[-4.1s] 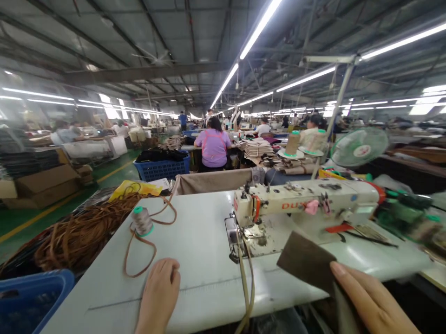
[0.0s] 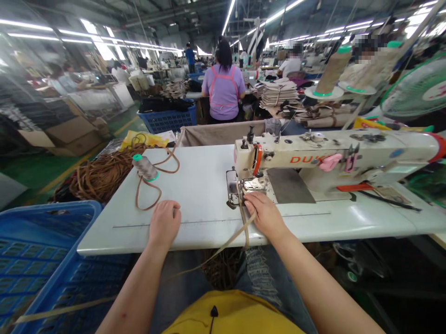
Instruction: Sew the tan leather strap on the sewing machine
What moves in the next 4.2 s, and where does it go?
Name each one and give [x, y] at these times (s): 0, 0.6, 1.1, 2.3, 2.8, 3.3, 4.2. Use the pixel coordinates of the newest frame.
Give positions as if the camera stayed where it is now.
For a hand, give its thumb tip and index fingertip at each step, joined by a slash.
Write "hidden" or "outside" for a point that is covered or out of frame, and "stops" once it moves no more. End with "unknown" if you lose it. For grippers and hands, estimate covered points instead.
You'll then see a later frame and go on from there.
long tan leather strap: [249, 221] [253, 232] [256, 232] [249, 204] [252, 216] [256, 229] [255, 228]
left hand: [175, 209]/[179, 208] [176, 209]/[179, 208] [175, 210]/[179, 209] [227, 194]/[232, 183] [224, 213]/[226, 206] [227, 235]/[231, 234] [238, 208]/[232, 191]
right hand: [246, 202]/[243, 196] [248, 215]/[244, 210] [250, 216]/[245, 212] [251, 219]/[247, 212] unknown

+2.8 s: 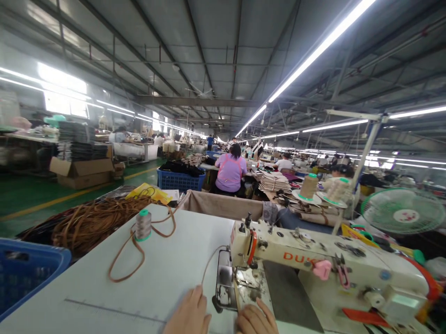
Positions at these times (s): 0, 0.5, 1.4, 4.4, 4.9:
long tan leather strap: [238, 332] outside outside outside outside
left hand: [203, 315]/[208, 303] outside [222, 311]/[220, 279] unknown

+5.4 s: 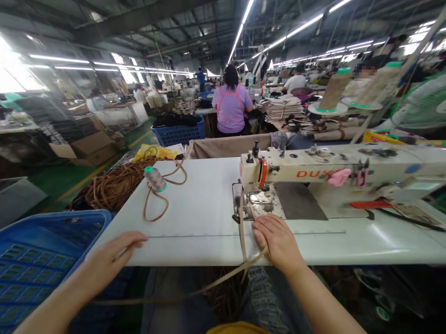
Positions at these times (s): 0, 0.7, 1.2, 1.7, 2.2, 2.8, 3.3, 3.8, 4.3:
long tan leather strap: [258, 257] [261, 249] [259, 248] stops
left hand: [148, 244]/[158, 238] [241, 217]/[237, 204] [244, 227]/[241, 221] [243, 234]/[237, 209] [246, 244]/[241, 217] [232, 218]/[232, 208] [245, 216]/[238, 200] [243, 217]/[238, 208] [243, 228]/[239, 212]

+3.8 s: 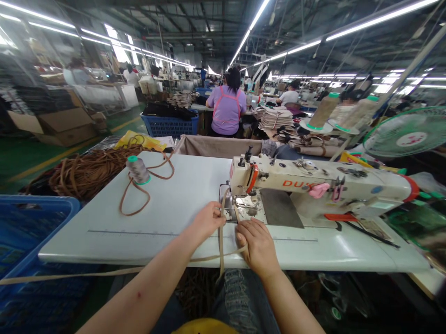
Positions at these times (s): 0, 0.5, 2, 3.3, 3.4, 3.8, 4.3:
long tan leather strap: [239, 250] [239, 249] [237, 251] [238, 253] [237, 253] [252, 287] [240, 257]
left hand: [227, 218]/[224, 209] [226, 229]/[224, 213] [214, 223]/[215, 214] [213, 287]/[212, 290] [218, 275]/[220, 275] outside [210, 211]/[208, 204]

